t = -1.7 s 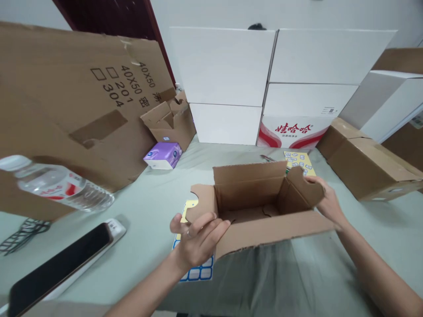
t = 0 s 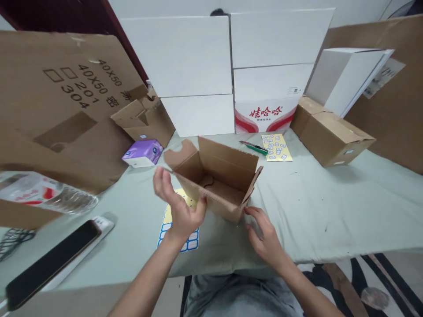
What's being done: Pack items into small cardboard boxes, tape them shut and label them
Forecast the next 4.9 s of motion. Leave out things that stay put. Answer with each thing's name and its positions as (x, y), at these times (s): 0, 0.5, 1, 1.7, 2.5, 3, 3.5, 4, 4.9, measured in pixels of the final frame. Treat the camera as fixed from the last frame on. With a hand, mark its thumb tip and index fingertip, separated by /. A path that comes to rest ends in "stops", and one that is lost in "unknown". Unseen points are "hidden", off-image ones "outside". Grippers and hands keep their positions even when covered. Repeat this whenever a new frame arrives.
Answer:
small open brown cardboard box: (215, 180) (213, 181) (211, 178) (209, 177) (210, 176) (212, 172) (214, 172) (179, 197) (244, 180)
small blue-edged label sticker: hidden hidden hidden hidden (252, 203) (283, 166) (279, 157) (259, 153) hidden
left hand: (206, 194)/(169, 169) (239, 217)/(241, 206) (247, 211)/(237, 218) (242, 209)/(236, 219) (242, 207)/(235, 219) (238, 205)/(230, 218) (241, 208)/(233, 218) (155, 193)/(152, 199) (159, 158)/(138, 149)
right hand: (251, 225)/(245, 211) (251, 202)/(248, 199) (253, 200)/(246, 199) (250, 202)/(245, 202) (252, 201)/(249, 206) (283, 167)/(284, 171) (277, 157)/(280, 156) (262, 186)/(254, 176) (257, 148)/(254, 148)

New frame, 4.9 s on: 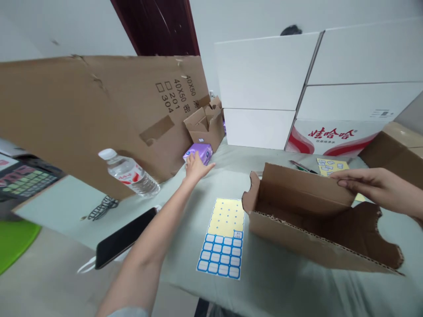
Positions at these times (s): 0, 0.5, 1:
small open brown cardboard box: (314, 220) (309, 215) (352, 239)
purple tissue pack: (199, 153) (232, 160) (371, 190)
right hand: (338, 184)/(326, 180) (342, 175)/(326, 162) (374, 248)/(397, 139)

